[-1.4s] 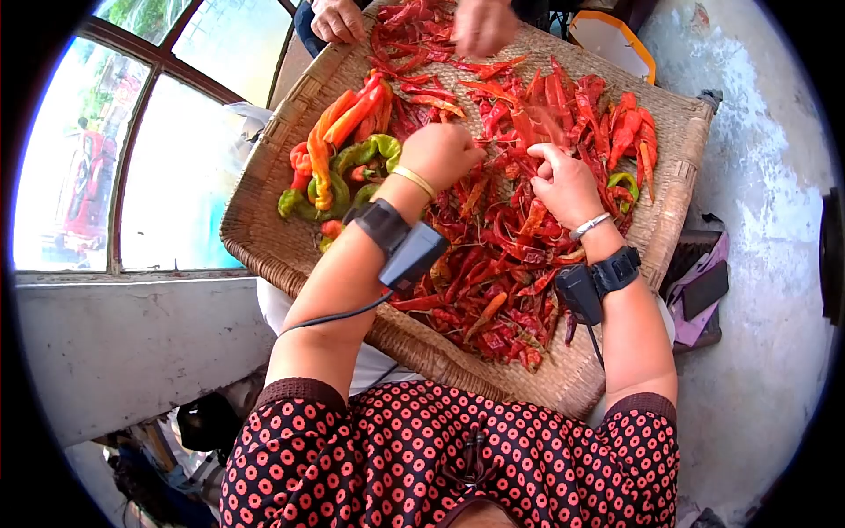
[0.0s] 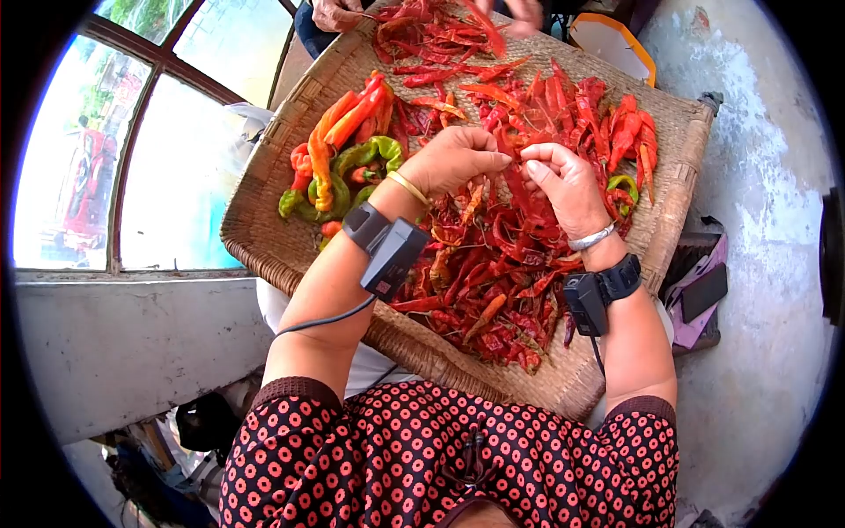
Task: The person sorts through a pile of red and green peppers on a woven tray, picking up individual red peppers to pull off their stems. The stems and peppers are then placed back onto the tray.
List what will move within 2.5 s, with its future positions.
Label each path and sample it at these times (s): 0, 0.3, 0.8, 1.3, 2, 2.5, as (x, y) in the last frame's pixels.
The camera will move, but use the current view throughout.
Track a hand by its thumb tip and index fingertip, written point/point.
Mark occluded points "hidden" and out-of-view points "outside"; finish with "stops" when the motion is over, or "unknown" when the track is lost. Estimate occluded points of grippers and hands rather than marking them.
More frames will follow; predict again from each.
long thin red chili pepper: hidden hidden hidden hidden (376, 43) (385, 73)
left hand: (508, 157)/(503, 166) (512, 191)/(505, 198) (440, 97)/(443, 105) (459, 151)/(452, 149) (394, 66)/(394, 62) (496, 160)/(491, 168)
right hand: (528, 161)/(522, 153) (521, 165)/(511, 169) (516, 182)/(520, 177) (521, 178)/(525, 170) (520, 178)/(523, 173) (514, 186)/(514, 182)

